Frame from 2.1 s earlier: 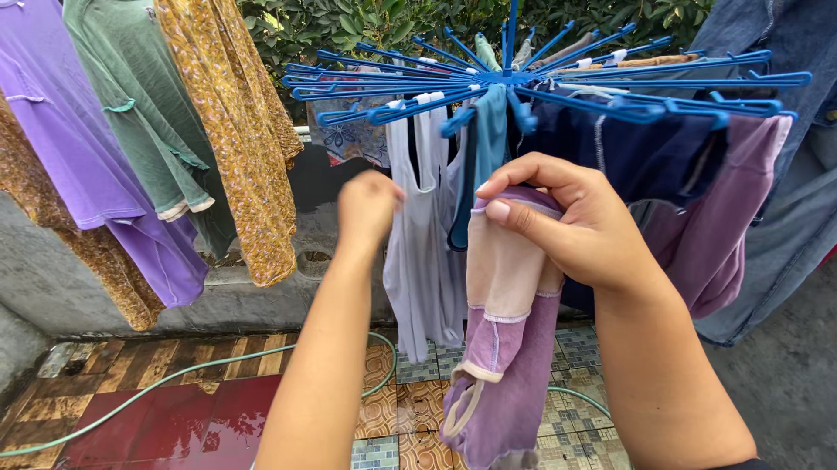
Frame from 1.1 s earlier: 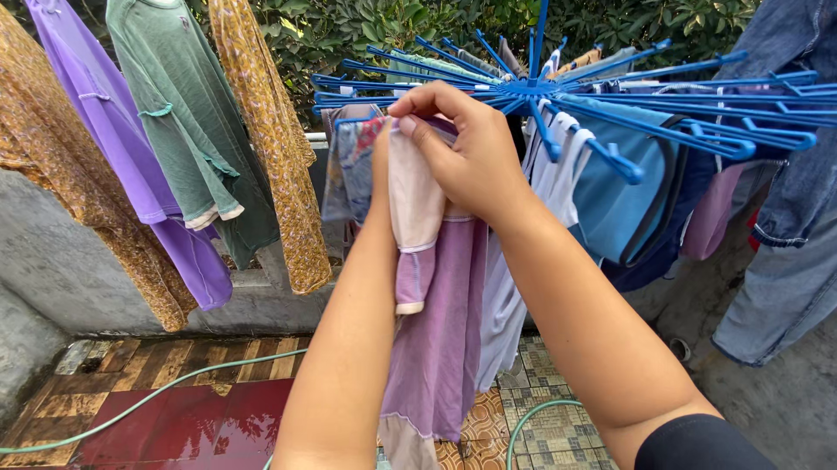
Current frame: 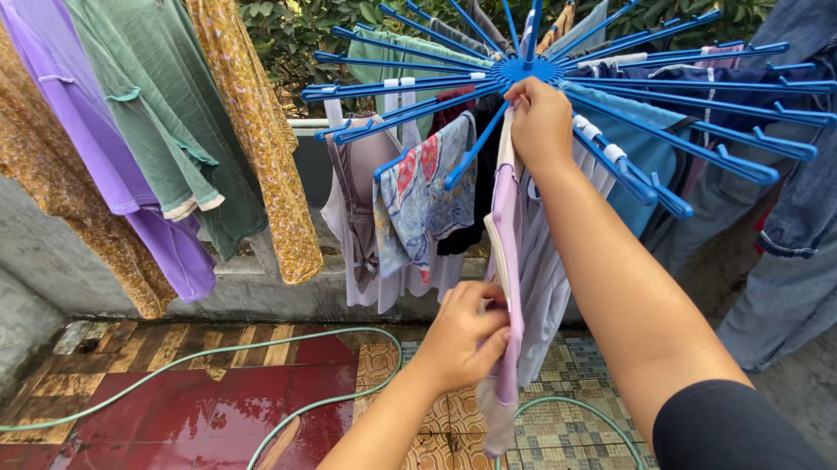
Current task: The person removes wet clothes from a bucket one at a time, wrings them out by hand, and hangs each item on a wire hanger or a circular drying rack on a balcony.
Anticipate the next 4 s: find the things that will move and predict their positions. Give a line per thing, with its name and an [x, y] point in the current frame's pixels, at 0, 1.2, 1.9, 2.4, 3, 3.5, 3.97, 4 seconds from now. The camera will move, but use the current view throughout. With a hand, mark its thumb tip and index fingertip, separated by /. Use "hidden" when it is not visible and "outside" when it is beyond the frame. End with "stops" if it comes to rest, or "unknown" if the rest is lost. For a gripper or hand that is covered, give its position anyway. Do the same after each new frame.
pink and cream garment: [505, 268] [531, 234] [540, 254] [512, 235] [543, 197] [520, 199] [494, 235] [495, 235]
blue circular drying rack: [527, 73] [587, 52] [627, 38] [616, 49] [661, 56] [610, 76] [580, 79] [585, 77]
left hand: [506, 336]/[502, 324] [533, 128]/[547, 150] [503, 159]/[492, 137] [482, 159]/[484, 147] [463, 169]/[461, 156] [506, 206]/[497, 194] [474, 263]/[466, 257] [476, 259]/[465, 250]
right hand: [519, 98]/[512, 97] [526, 134]/[509, 144] [544, 193]/[525, 194] [525, 125]/[512, 142] [532, 162]/[503, 184] [538, 103]/[513, 106] [510, 105]/[496, 115] [511, 109]/[495, 116]

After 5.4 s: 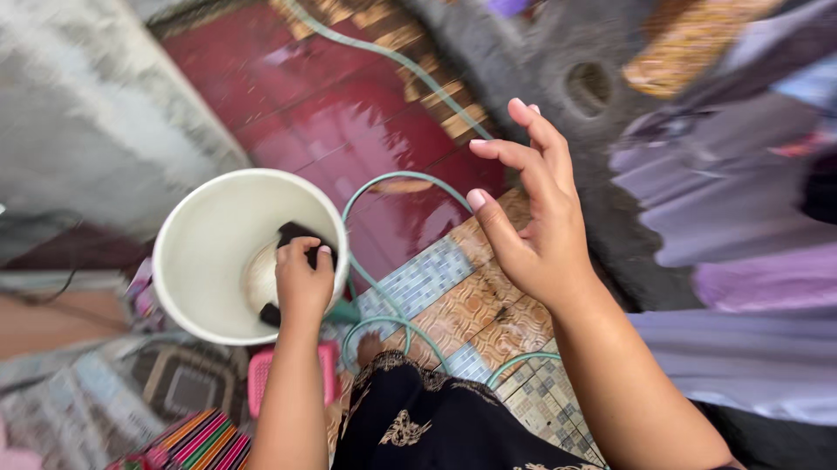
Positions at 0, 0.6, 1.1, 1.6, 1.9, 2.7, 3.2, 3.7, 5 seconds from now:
black pants: [298, 261] [305, 268] [304, 258] [240, 224] [199, 277] [217, 467] hidden hidden outside
left hand: [327, 249]/[318, 243] [340, 284]/[327, 278] [297, 238]/[303, 252] [185, 221]/[221, 204] [131, 275]/[131, 228] outside unknown
right hand: [475, 199]/[479, 151] [320, 162]/[312, 138] [323, 174]/[317, 155] [253, 203]/[243, 190] [241, 247]/[191, 238] [150, 444]/[7, 393] outside unknown

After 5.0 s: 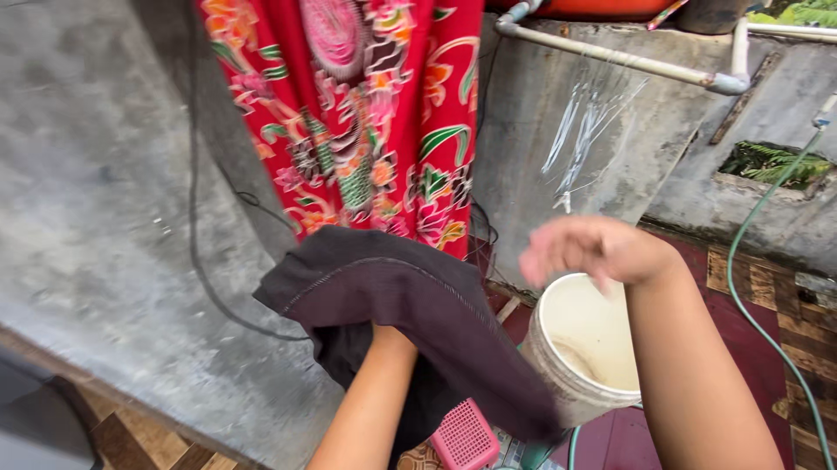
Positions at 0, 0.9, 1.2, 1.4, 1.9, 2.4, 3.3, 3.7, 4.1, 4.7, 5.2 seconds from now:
black pants: [405, 313] [534, 236] [546, 222] [551, 232] [555, 283] [539, 438] [579, 389] [520, 367] [513, 349] [504, 236] [474, 217]
wire hanger: hidden [653, 98] [692, 163] [692, 207] [593, 250] [618, 321] [601, 312] [560, 262] [531, 259] [486, 165] [461, 155]
left hand: [444, 266]/[433, 257] [571, 216]/[554, 212] [574, 193]/[554, 184] [586, 209]/[567, 198] [590, 271]/[566, 239] [554, 331]/[543, 320] [549, 323]/[546, 310] [498, 273]/[497, 283] [478, 265]/[478, 275] [457, 191]/[458, 200] [449, 184]/[452, 193]
right hand: [589, 260]/[545, 231] [632, 117]/[632, 119] [685, 188]/[705, 179] [715, 203]/[730, 203] [636, 249]/[610, 257] [650, 292]/[632, 310] [638, 281]/[629, 297] [597, 349]/[615, 347] [641, 302]/[646, 305] [560, 219]/[588, 210] [555, 215]/[567, 213]

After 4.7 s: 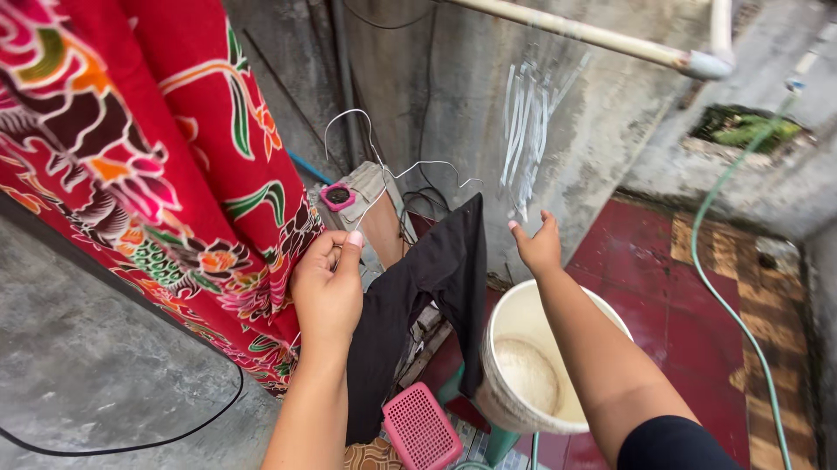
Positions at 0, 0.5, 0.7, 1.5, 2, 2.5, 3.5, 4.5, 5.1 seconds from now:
black pants: [421, 294] [388, 262] [388, 268] [430, 352] [424, 323] [464, 241] outside outside outside
wire hanger: [395, 198] [366, 180] [372, 182] [477, 241] [417, 194] outside hidden outside outside
white clothespin: [521, 211] [520, 212] [518, 238] [483, 250] [430, 268] [515, 112] outside outside outside
left hand: [357, 237]/[360, 247] [352, 222]/[358, 232] [359, 225]/[362, 238] [422, 262]/[420, 273] [355, 212]/[358, 229] outside unknown
right hand: [513, 226]/[544, 213] [507, 221]/[521, 217] [505, 249]/[514, 247] [459, 302]/[464, 293] [484, 192]/[491, 158] outside unknown

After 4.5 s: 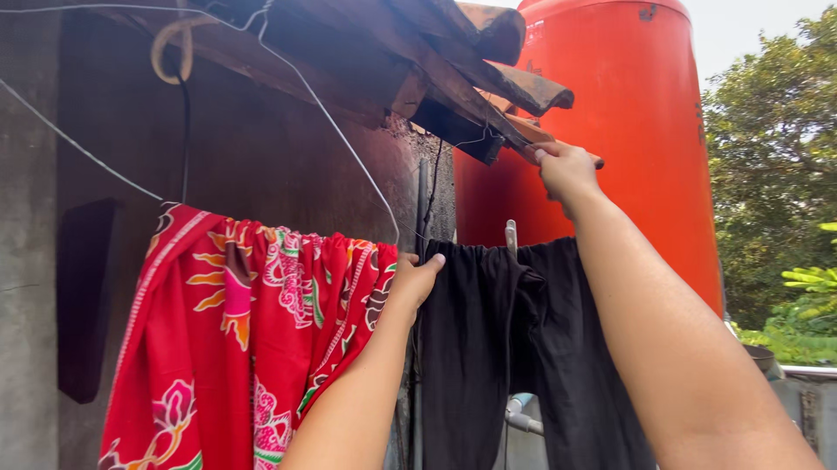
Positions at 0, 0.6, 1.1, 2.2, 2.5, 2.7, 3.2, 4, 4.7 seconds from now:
black pants: [523, 352] [535, 348] [489, 318] outside outside outside hidden hidden hidden
wire hanger: [487, 170] [495, 165] [516, 162] [663, 370] outside outside hidden hidden hidden
white clothespin: [511, 238] [526, 225] [496, 207] outside outside hidden hidden hidden hidden
left hand: [436, 258]/[425, 261] [449, 264]/[443, 266] [417, 218]/[412, 220] [406, 391]/[406, 380] [452, 421]/[459, 418] outside unknown
right hand: [537, 154]/[528, 151] [559, 168]/[561, 165] [558, 173]/[551, 176] outside unknown

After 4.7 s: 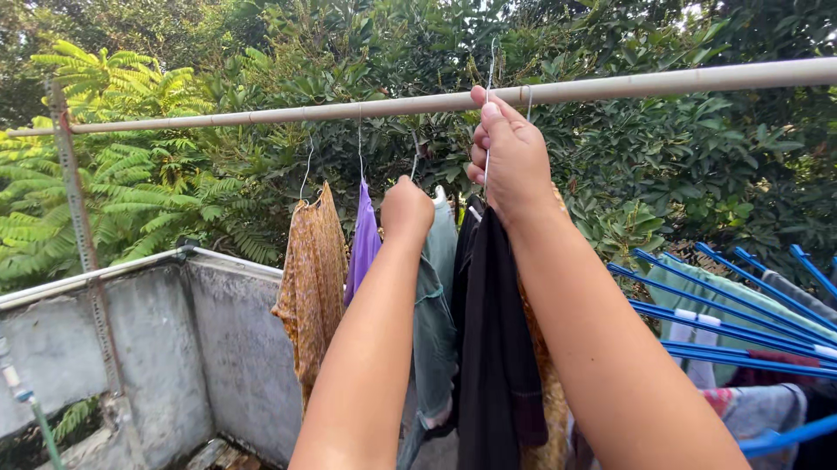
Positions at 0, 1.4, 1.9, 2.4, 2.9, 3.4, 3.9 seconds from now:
black pants: [494, 339] [454, 317] [438, 393] stops
wire hanger: [488, 144] [432, 179] [439, 218] hidden hidden hidden hidden
white clothespin: [476, 213] [435, 235] hidden hidden hidden hidden hidden
green long-sleeved shirt on a hanger: [435, 313] [385, 314] stops
brown floral garment on a hanger: [311, 287] [314, 285] [290, 468] stops
left hand: [418, 190]/[412, 192] [302, 207]/[293, 196] [343, 296]/[307, 258] outside unknown
right hand: [489, 106]/[470, 91] [435, 191]/[445, 168] [408, 293]/[421, 235] outside outside unknown

